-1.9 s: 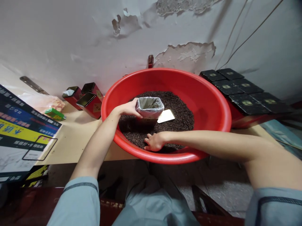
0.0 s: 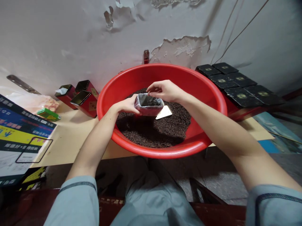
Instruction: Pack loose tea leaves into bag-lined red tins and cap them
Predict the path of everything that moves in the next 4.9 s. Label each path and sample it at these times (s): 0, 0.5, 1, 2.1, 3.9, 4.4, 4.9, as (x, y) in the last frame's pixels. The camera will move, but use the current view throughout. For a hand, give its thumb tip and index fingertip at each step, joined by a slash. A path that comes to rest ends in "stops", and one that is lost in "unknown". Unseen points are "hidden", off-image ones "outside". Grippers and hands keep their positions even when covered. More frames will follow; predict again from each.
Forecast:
bag-lined red tin: (149, 108) (147, 107) (147, 107) (151, 108) (155, 112) stops
left hand: (141, 115)/(141, 98) (140, 115)/(140, 97) (138, 115)/(140, 96) (142, 116)/(143, 98) (143, 118)/(148, 100) stops
right hand: (149, 95)/(147, 93) (146, 147)/(146, 134) (150, 150)/(151, 146) (150, 92)/(152, 92) (157, 112)/(154, 112) unknown

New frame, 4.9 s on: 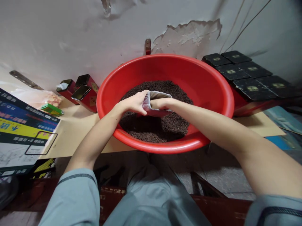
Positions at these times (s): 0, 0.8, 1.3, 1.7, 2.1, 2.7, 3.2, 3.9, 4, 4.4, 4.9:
bag-lined red tin: (156, 108) (150, 103) (150, 103) (150, 103) (151, 106) (152, 106) (150, 105) (150, 103) stops
left hand: (144, 114)/(150, 95) (140, 110)/(142, 93) stops
right hand: (150, 111)/(146, 112) (128, 135)/(128, 128) (132, 136)/(136, 135) (134, 134)/(137, 138) (142, 92)/(146, 97) (144, 88)/(145, 87) (143, 102)/(142, 100) unknown

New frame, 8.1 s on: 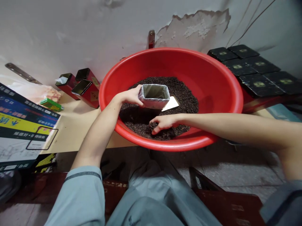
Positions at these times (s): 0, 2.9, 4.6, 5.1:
left hand: (143, 107)/(147, 88) (133, 119)/(135, 115) (155, 84)/(158, 78) (136, 96)/(134, 91)

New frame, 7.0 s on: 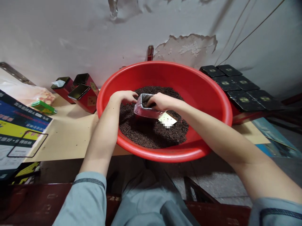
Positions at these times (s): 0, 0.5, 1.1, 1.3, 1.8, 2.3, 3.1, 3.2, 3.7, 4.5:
bag-lined red tin: (149, 110) (149, 109) (148, 97) (150, 95) (149, 100) (149, 98) (147, 100) (146, 104) (145, 102) (149, 107)
left hand: (137, 103)/(139, 97) (146, 114)/(150, 95) (143, 102)/(145, 81) (146, 102)/(147, 76) (145, 106)/(147, 80) (143, 106)/(146, 77) (137, 109)/(137, 88) (137, 111)/(138, 92) (137, 112)/(139, 92) (138, 117)/(140, 96)
right hand: (153, 107)/(145, 108) (153, 106)/(146, 104) (151, 102)/(150, 80) (150, 101)/(151, 79) (153, 106)/(151, 82) (152, 106)/(151, 84) (151, 112)/(151, 90) (151, 113)/(151, 93) (151, 114)/(150, 94) (152, 104)/(152, 87)

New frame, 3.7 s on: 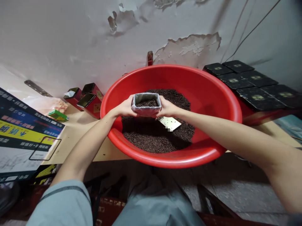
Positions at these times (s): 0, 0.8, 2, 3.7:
bag-lined red tin: (146, 107) (150, 111) stops
left hand: (139, 117)/(140, 97) (140, 122)/(143, 101) (127, 119)/(129, 113) (127, 119)/(129, 116)
right hand: (153, 118)/(151, 99) (151, 109)/(151, 92) (134, 143)/(133, 139) (139, 84)/(142, 94)

